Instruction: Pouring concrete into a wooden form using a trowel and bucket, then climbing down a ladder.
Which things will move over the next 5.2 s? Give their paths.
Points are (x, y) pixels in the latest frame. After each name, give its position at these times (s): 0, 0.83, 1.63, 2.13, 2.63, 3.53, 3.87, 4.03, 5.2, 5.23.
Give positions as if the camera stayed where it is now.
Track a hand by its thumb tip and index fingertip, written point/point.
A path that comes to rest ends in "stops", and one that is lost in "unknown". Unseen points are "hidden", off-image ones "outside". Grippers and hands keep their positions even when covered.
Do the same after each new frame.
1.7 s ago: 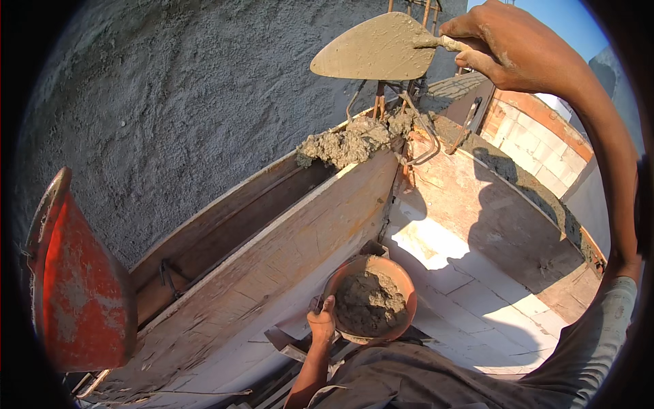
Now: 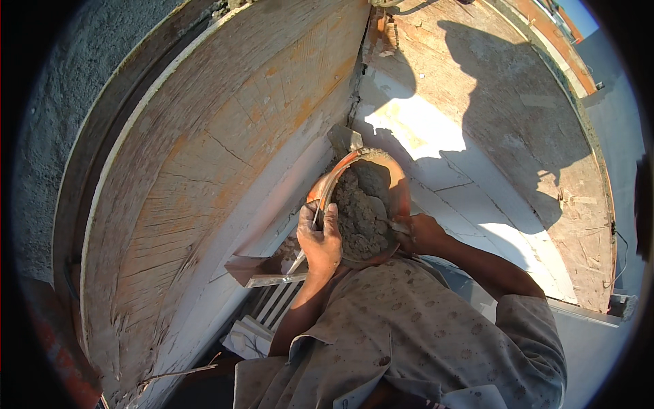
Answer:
pointed steel trowel with wooden handle: (380, 220) outside (384, 184) (382, 232) (382, 204) hidden (423, 143) (387, 178) (439, 99) (393, 58)
orange plastic bucket with wire handle: (360, 207) (344, 209) (369, 199) (368, 200) (348, 199) (351, 200) (350, 198) (366, 198) (354, 203) (351, 204)
left hand: (329, 202)/(326, 204) (296, 209)/(300, 213) (339, 186)/(337, 185) (337, 188)/(333, 188) (297, 200)/(298, 198) (303, 200)/(306, 201) (304, 196)/(306, 195) (331, 188)/(328, 185) (303, 202)/(308, 206) (302, 202)/(307, 208)
right hand: (400, 234)/(397, 218) (556, 25)/outside (411, 190)/(408, 176) (396, 248)/(394, 237) (420, 222)/(409, 209) unknown

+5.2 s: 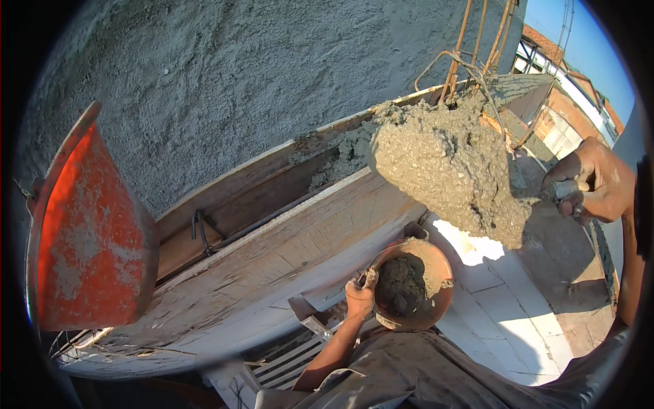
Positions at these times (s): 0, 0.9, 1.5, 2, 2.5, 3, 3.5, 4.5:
pointed steel trowel with wooden handle: (480, 184) (360, 91) (430, 281) (423, 308) (445, 289) (539, 128) outside (466, 26)
left hand: (372, 272)/(373, 278) (388, 303)/(385, 306) (391, 297)/(389, 290) (390, 309)/(390, 297) (369, 309)/(372, 298) (374, 304)/(370, 299) (377, 301)/(372, 293) (379, 293)/(376, 285)
right hand: (566, 216)/(558, 197) (464, 155)/(442, 109) (451, 306)/(455, 301) (438, 328)/(435, 318) (474, 305)/(471, 301) (608, 149)/(604, 132) outside (507, 39)/(503, 38)

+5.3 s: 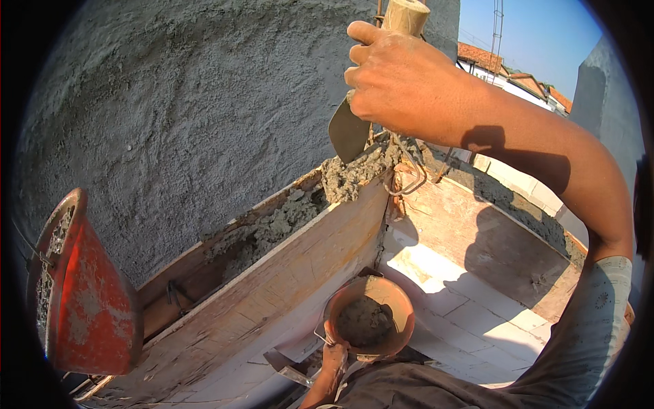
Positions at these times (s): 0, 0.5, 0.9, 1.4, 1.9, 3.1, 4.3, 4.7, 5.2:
pointed steel trowel with wooden handle: (353, 121) (480, 204) (375, 319) (401, 320) (381, 336) (354, 84) (420, 152) (378, 205) (351, 118)
left hand: (344, 342)/(342, 338) (347, 343)/(345, 340) (349, 344)/(348, 329) (353, 356)/(352, 325) (349, 349)/(344, 322) (349, 350)/(349, 343) (351, 345)/(351, 340) (359, 345)/(359, 341) (349, 349)/(347, 341)
right hand: (394, 101)/(391, 100) (532, 254)/(524, 236) (407, 331)/(405, 320) (423, 329)/(422, 325) (404, 350)/(402, 344) (422, 71)/(403, 63) (471, 171)/(486, 168) (412, 225)/(430, 206) (419, 146)/(412, 132)

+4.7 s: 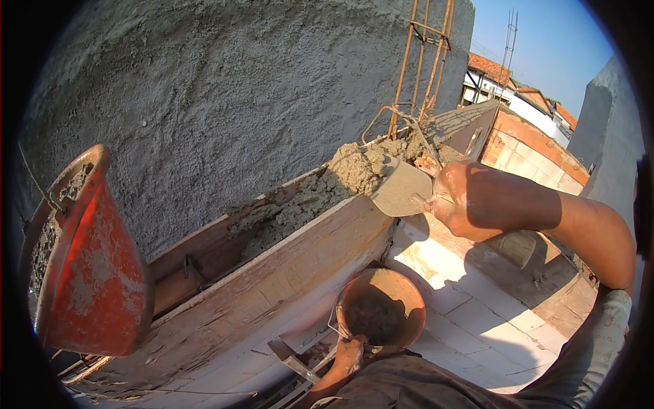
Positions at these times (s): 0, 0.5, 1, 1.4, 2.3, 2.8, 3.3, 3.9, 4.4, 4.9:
pointed steel trowel with wooden handle: (407, 191) (386, 110) (305, 175) (418, 190) (388, 331) (390, 331) (416, 319) (347, 152) (389, 330) (400, 332)
orange plastic bucket with wire handle: (380, 311) (370, 315) (373, 312) (365, 310) (381, 312) (381, 317) (373, 320) (380, 316) (383, 314) (389, 316)
left hand: (363, 338)/(363, 334) (354, 342)/(352, 333) (357, 340)/(356, 332) (344, 343)/(343, 335) (355, 333)/(355, 314) (354, 346)/(360, 321) (347, 344)/(344, 330) (356, 338)/(353, 324) (360, 337)/(361, 317) (368, 343)/(373, 313)
right hand: (438, 210)/(451, 196) (445, 141)/(440, 128) (385, 213)/(391, 196) (475, 229)/(474, 206) (416, 343)/(417, 336) (408, 346)/(410, 349) (456, 333)/(454, 337) (442, 210)/(435, 176) (429, 343)/(422, 327) (414, 355)/(415, 349)

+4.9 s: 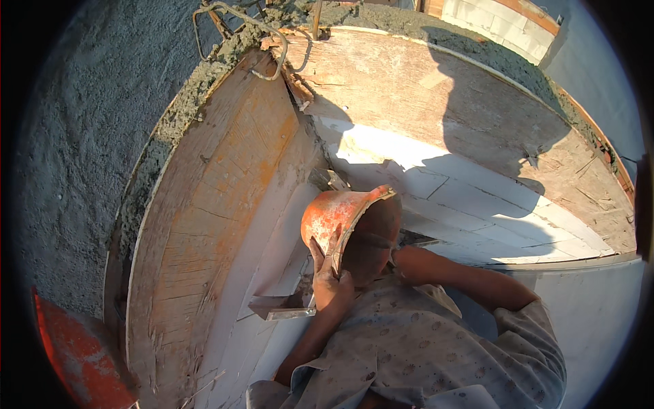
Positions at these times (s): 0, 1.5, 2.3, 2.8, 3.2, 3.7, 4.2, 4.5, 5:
pointed steel trowel with wooden handle: (376, 242) hidden (121, 71) (112, 116) (130, 179) (236, 64) (208, 31) (29, 162) hidden
orange plastic bucket with wire handle: (352, 233) (380, 387) hidden hidden hidden hidden hidden hidden hidden
left hand: (339, 271)/(330, 237) (357, 396)/(342, 404) (176, 280)/(105, 245) (186, 294)/(112, 262) (191, 282)/(117, 254) unknown
right hand: (401, 266)/(401, 257) (175, 74)/(166, 52) (158, 110)/(159, 91) (164, 138)/(156, 113) (139, 197)/(177, 185) (280, 60)/(299, 68) outside unknown

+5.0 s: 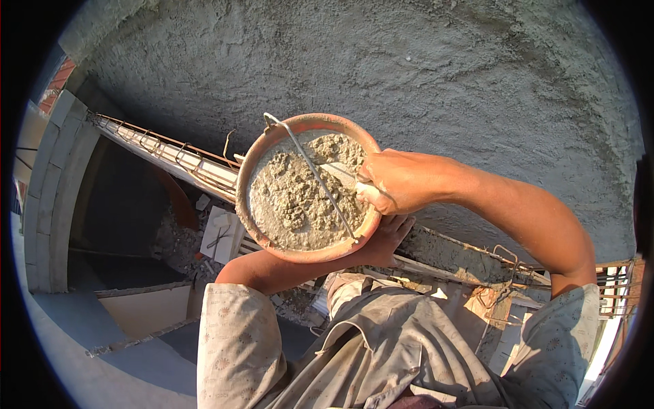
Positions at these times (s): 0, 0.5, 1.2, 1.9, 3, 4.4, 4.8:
pointed steel trowel with wooden handle: (345, 176) (359, 178) (531, 349) (531, 322) (542, 327) (524, 329) (455, 157)
left hand: (397, 263)/(411, 217) (388, 268)/(401, 219) (468, 232)/(460, 222) (522, 264)/(510, 266) (513, 255)/(499, 251) (487, 289)/(492, 267) (402, 240)/(396, 200)
right hand: (370, 192)/(380, 189) (391, 192)/(396, 207) (543, 381)/(544, 368) (544, 337)/(542, 334) (550, 351)/(551, 347) (531, 368)/(538, 361) (462, 212)/(461, 214)

